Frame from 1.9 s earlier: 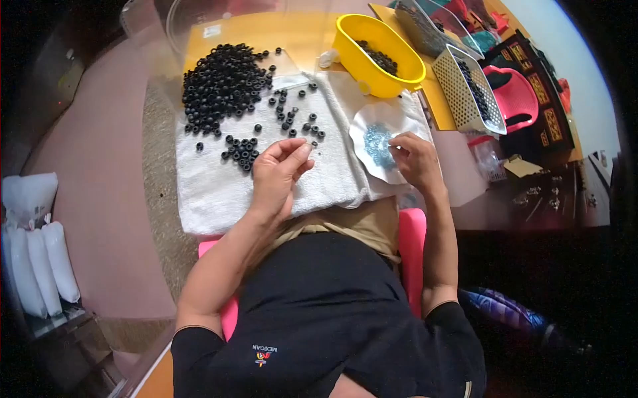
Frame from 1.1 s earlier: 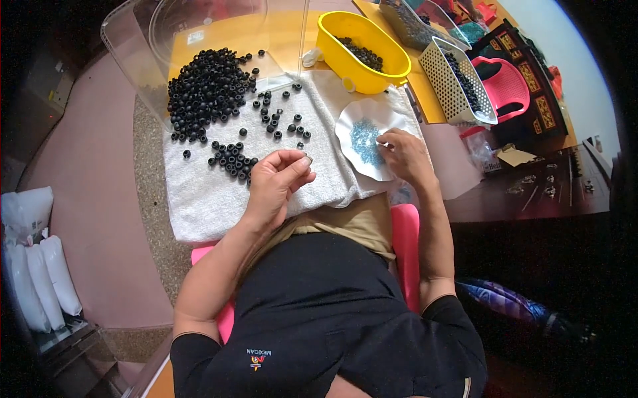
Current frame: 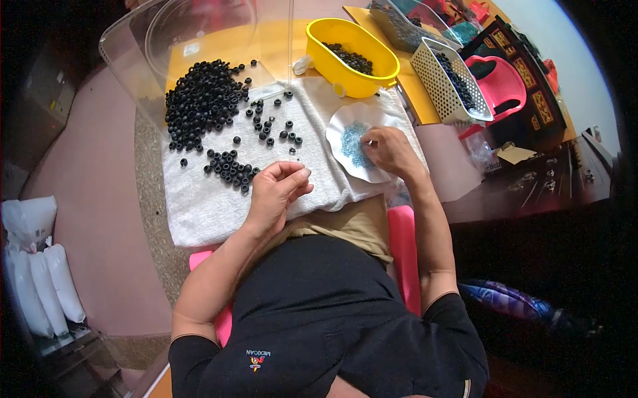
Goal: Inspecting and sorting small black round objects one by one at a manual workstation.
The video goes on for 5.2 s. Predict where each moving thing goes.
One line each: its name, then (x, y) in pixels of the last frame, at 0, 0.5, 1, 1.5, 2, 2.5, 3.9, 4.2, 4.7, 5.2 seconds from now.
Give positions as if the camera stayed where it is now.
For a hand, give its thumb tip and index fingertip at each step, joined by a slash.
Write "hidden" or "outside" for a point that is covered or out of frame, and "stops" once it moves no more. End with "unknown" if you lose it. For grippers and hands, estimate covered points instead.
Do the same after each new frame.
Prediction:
black round bead: (309, 171) (310, 174) (311, 174) (312, 175) (313, 174) (312, 174) (315, 174) (274, 142) (277, 141) (290, 149)
small metal insert: (292, 151) (292, 151) (292, 151) (292, 151) (292, 151) (292, 151) (292, 151) (294, 151) (291, 137) (295, 145)
left hand: (305, 172)/(303, 169) (305, 174)/(303, 171) (307, 174)/(305, 172) (308, 175)/(306, 172) (308, 173)/(306, 172) (308, 174)/(307, 172) (308, 171)/(308, 169) (265, 143)/(263, 141) (266, 143)/(264, 139) (281, 149)/(278, 147)
right hand: (370, 148)/(367, 144) (374, 148)/(369, 144) (380, 140)/(373, 131) (385, 141)/(381, 138) (386, 142)/(379, 135) (380, 140)/(379, 134) (322, 182)/(319, 173) (303, 153)/(297, 146) (299, 138)/(294, 132) (300, 153)/(298, 145)

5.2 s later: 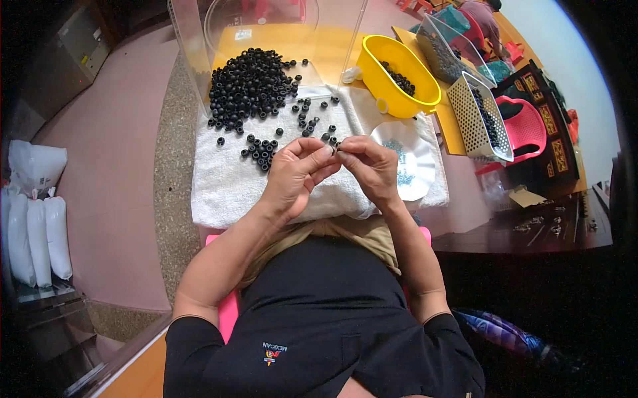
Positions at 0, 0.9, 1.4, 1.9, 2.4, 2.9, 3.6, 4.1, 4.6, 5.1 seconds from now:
black round bead: (333, 150) (339, 159) (344, 167) (350, 166) (356, 170) (352, 174) (347, 168) (349, 172) (352, 177) (425, 93)
left hand: (326, 149)/(322, 146) (332, 158)/(331, 152) (336, 161)/(336, 158) (343, 170)/(341, 167) (348, 177)/(346, 172) (347, 177)/(345, 172) (341, 167)/(337, 165) (344, 172)/(339, 169) stops
right hand: (341, 157)/(341, 149) (345, 169)/(343, 160) (352, 174)/(353, 167) (357, 168)/(352, 161) (363, 170)/(359, 165) (355, 177)/(352, 173) (346, 176)/(354, 154) (347, 181)/(355, 159) (346, 183)/(353, 161) (421, 96)/(428, 88)

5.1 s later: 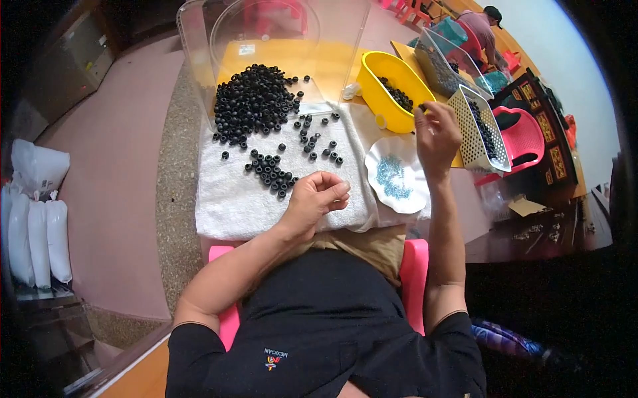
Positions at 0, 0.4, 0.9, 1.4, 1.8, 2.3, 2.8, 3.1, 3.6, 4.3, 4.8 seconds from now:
black round bead: (332, 144) (332, 144) (332, 144) (338, 149) (342, 161) (346, 177) (351, 195) (351, 195) (352, 196) (364, 207) (359, 203)
right hand: (418, 111)/(425, 103) (417, 100)/(420, 92) (348, 150)/(341, 144) (344, 153)/(340, 144) (344, 192)/(346, 172) (343, 198)/(345, 179) (408, 177)/(409, 169) (407, 176)/(406, 168) (407, 175)/(402, 168) (366, 206)/(364, 201) (360, 207)/(358, 201)

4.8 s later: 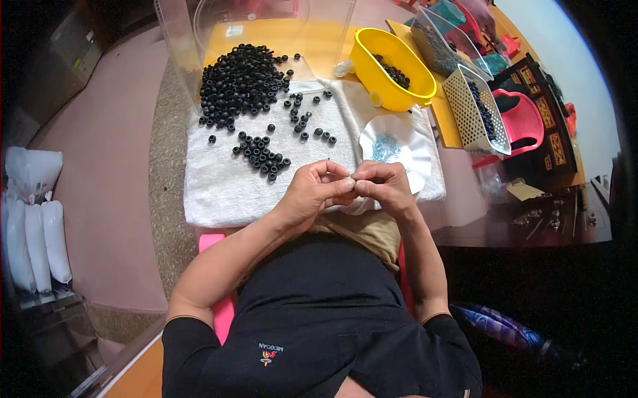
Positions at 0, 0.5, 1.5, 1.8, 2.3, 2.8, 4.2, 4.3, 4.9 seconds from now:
black round bead: (354, 186) hidden hidden hidden hidden hidden (338, 160) stops
small metal insert: (308, 114) (308, 114) (308, 114) (307, 117) (323, 125) (330, 151) hidden hidden hidden
left hand: (348, 180)/(347, 177) (339, 168)/(337, 165) (338, 166)/(336, 164) (339, 165)/(335, 163) (336, 162)/(333, 160) (337, 163)/(339, 156) (331, 159)/(329, 158) stops
right hand: (356, 189)/(353, 183) (344, 180)/(343, 163) (325, 114)/(318, 111) (318, 117)/(312, 113) (332, 127)/(326, 121) (336, 154)/(334, 149) (343, 163)/(340, 151) (343, 164)/(341, 150) (337, 168)/(340, 144)

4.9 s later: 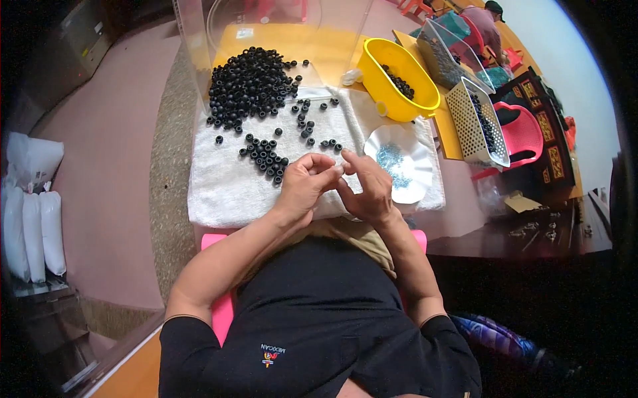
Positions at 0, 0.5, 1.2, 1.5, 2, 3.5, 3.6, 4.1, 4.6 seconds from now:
black round bead: (344, 169) (345, 171) (439, 107) (456, 99) (445, 74) hidden hidden hidden hidden
black round bead: (323, 106) (323, 106) (323, 106) (323, 106) (323, 106) hidden hidden (334, 162) hidden
left hand: (338, 168)/(334, 164) (340, 171)/(340, 170) (341, 169)/(338, 170) (340, 168)/(337, 168) (341, 172)/(338, 172) (334, 163)/(333, 159) (335, 163)/(334, 159) (333, 160)/(334, 158) (328, 157)/(330, 153)
right hand: (342, 175)/(346, 151) (343, 182)/(348, 159) (432, 112)/(443, 100) (447, 101)/(459, 93) (435, 78)/(443, 72) (338, 169)/(336, 158) (339, 170)/(338, 158) (340, 168)/(340, 159) (353, 143)/(352, 138)

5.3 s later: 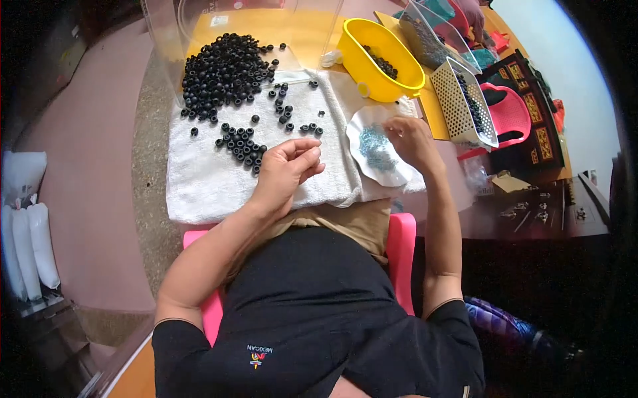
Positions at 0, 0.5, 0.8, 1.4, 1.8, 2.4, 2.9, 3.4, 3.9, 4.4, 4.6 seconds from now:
black round bead: hidden hidden hidden hidden (339, 170) (337, 162) (326, 157) (325, 154) (328, 157) (331, 163) (330, 163)
small metal insert: (321, 113) (321, 113) (321, 113) (321, 113) (321, 113) (321, 113) (321, 113) (322, 126) (323, 140) (326, 149) (325, 150)
left hand: (316, 151)/(319, 146) (320, 157)/(322, 154) (322, 159)/(323, 156) (326, 160)/(328, 158) (332, 166)/(336, 163) (330, 161)/(333, 161) (320, 153)/(320, 151) (320, 150)/(322, 145) (323, 154)/(328, 147) (328, 161)/(330, 154) (328, 164)/(330, 157)
right hand: (388, 131)/(387, 127) (390, 149)/(387, 146) (392, 152)/(390, 148) (371, 153)/(367, 146) (343, 171)/(340, 167) (337, 172)/(336, 160) (337, 123)/(334, 117) (322, 116)/(318, 112) (329, 144)/(325, 137) (331, 151)/(330, 146) (331, 155)/(329, 150)

